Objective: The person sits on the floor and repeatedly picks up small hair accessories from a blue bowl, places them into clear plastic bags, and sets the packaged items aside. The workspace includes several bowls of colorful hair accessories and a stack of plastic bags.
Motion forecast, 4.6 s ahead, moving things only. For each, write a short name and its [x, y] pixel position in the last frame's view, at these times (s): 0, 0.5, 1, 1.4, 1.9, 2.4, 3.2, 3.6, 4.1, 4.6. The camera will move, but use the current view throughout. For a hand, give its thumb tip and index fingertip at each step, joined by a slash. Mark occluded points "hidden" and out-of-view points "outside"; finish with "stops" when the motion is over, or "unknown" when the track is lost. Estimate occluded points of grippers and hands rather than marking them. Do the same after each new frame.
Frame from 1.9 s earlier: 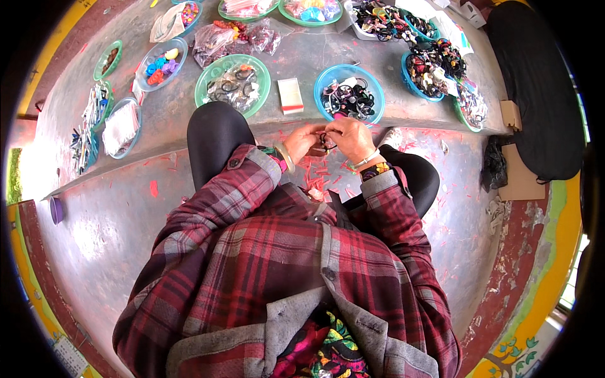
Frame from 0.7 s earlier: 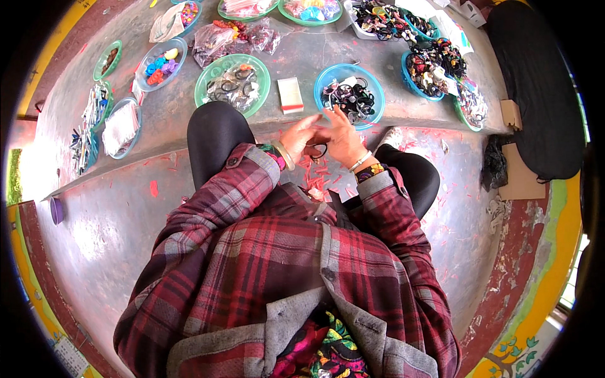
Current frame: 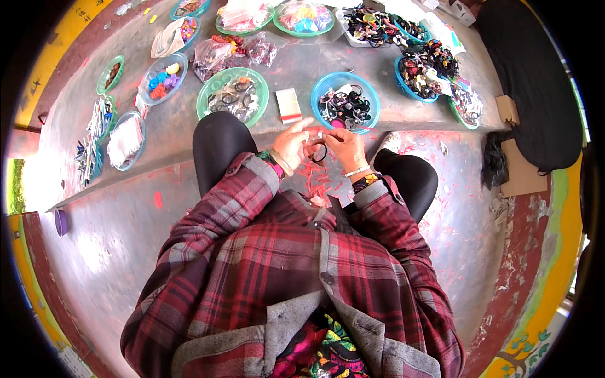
left hand: [306, 132]/[311, 121] [315, 138]/[319, 136] [310, 134]/[315, 134] [314, 138]/[320, 138] [318, 145]/[326, 143] [315, 151]/[323, 151] [318, 156]/[322, 157] [318, 153]/[322, 151] [315, 157]/[319, 156] [318, 151]/[322, 150]
right hand: [326, 138]/[328, 135] [335, 136]/[331, 139] [334, 135]/[328, 140] [333, 140]/[328, 145] [326, 143]/[323, 139] [321, 152]/[323, 150] [319, 158]/[323, 153] [324, 150]/[326, 149] [322, 154]/[324, 151] [332, 145]/[332, 145]

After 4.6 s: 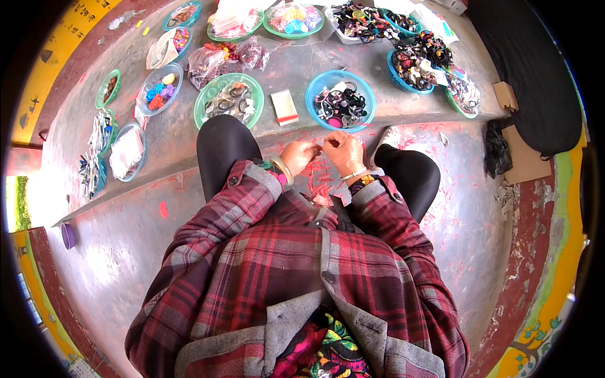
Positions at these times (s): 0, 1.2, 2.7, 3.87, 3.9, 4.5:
black hair tie in clear plastic bag: [317, 149] [310, 153] [299, 144] [300, 149] [303, 147] [298, 151]
left hand: [315, 150]/[320, 149] [310, 140]/[317, 140] [296, 134]/[301, 135] [298, 138]/[303, 140] stops
right hand: [328, 143]/[328, 143] [333, 135]/[333, 135] [363, 131]/[363, 126] [370, 125]/[368, 130] [372, 125]/[370, 130] [369, 134]/[367, 136]

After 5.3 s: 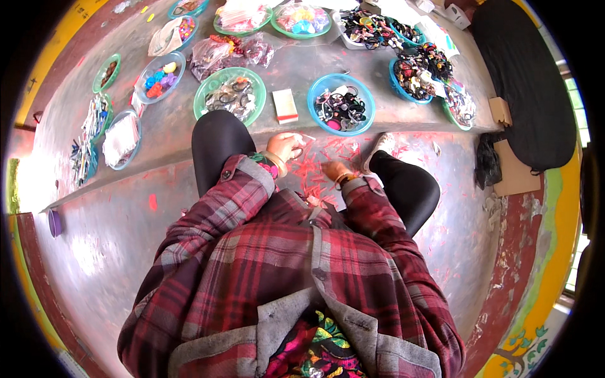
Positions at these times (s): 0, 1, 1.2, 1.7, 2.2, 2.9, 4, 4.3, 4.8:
black hair tie in clear plastic bag: [300, 146] [296, 147] [302, 150] [313, 150] [318, 157] [319, 158] [317, 158] [315, 153] [319, 156]
left hand: [299, 136]/[303, 139] [294, 135]/[299, 135] [298, 133]/[304, 134] [307, 136]/[314, 136] [309, 138]/[315, 142] [307, 133]/[314, 140] [312, 141]/[316, 142] [306, 132]/[309, 136] [311, 136]/[314, 140]
right hand: [326, 170]/[324, 163] [330, 150]/[323, 153] [334, 142]/[329, 140] [325, 141]/[325, 140] [327, 142]/[323, 137] [328, 144]/[323, 143] [323, 144]/[322, 144] [336, 137]/[334, 138] [330, 141]/[328, 142]

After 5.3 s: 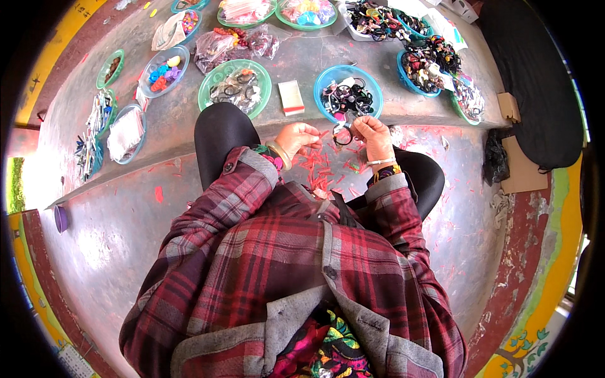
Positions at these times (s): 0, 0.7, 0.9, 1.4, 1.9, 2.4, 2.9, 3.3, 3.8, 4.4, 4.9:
black hair tie in clear plastic bag: [343, 135] [349, 130] [351, 129] [327, 144] [325, 154] [302, 119] hidden hidden hidden hidden hidden
stack of clear bags with red strips: [291, 97] [291, 97] [291, 97] [291, 97] [291, 97] [291, 97] [291, 97] [291, 97] [291, 97] [289, 97] [329, 114]
left hand: [316, 136]/[317, 134] [315, 138]/[312, 134] [311, 126]/[313, 128] [321, 131]/[326, 133] [324, 144]/[325, 146] [294, 110]/[298, 111] [251, 99]/[255, 99] [283, 111]/[283, 115] [292, 108]/[279, 111] [289, 104]/[286, 103] [321, 125]/[322, 120]
right hand: [358, 121]/[356, 124] [367, 118]/[366, 120] [369, 118]/[368, 121] [343, 128]/[342, 131] [331, 136]/[331, 135] [354, 121]/[346, 124] [351, 125]/[343, 130] [357, 126]/[348, 132] [336, 138]/[330, 145] [333, 139]/[326, 146] [353, 120]/[349, 121]

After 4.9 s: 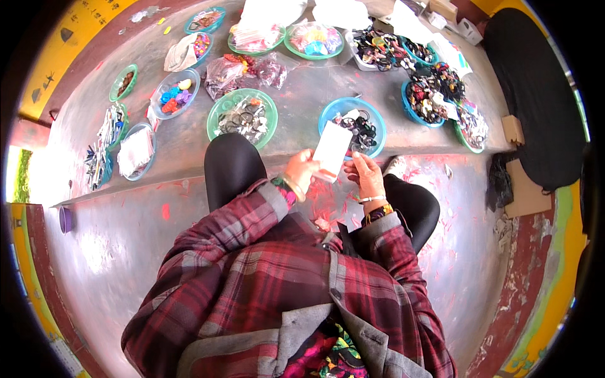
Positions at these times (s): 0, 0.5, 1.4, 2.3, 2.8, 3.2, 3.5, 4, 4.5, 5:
stack of clear bags with red strips: [331, 151] [326, 181] [325, 182] [327, 178] [327, 177] [327, 183] [326, 188] [294, 154] [298, 127] [298, 127]
single clear plastic bag with red strip: hidden hidden hidden hidden hidden [335, 173] [339, 176] [340, 163] [346, 164] [327, 166]
left hand: [323, 160]/[325, 155] [326, 176]/[329, 174] [326, 175]/[331, 173] [323, 170]/[329, 169] [325, 170]/[331, 170] [327, 187]/[335, 176] [328, 191]/[335, 179] [292, 154]/[292, 152] [332, 168]/[337, 161] [320, 160]/[321, 159]
right hand: [355, 156]/[351, 156] [335, 170]/[336, 167] [334, 174]/[334, 171] [336, 170]/[338, 170] [341, 166]/[340, 168] [345, 164]/[342, 167] [357, 159]/[353, 163] [359, 157]/[353, 162] [365, 159]/[362, 159] [346, 165]/[343, 164]

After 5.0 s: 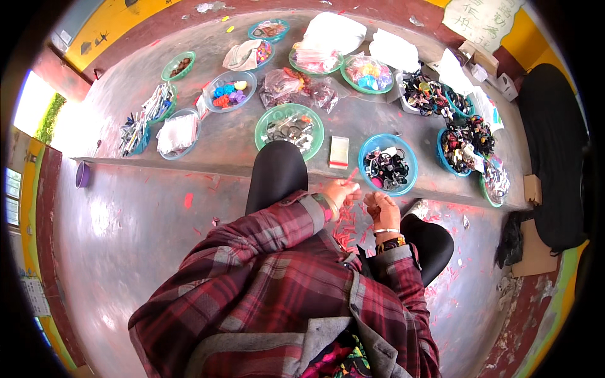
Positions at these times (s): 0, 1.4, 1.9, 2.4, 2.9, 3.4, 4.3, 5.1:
left hand: [357, 185]/[357, 185] [360, 190]/[362, 192] [359, 189]/[362, 191] [359, 191]/[361, 193] [359, 192]/[361, 197] [359, 192]/[361, 195] stops
right hand: [378, 194]/[376, 193] [370, 196]/[370, 194] [375, 193]/[372, 196] [368, 199]/[365, 201] stops

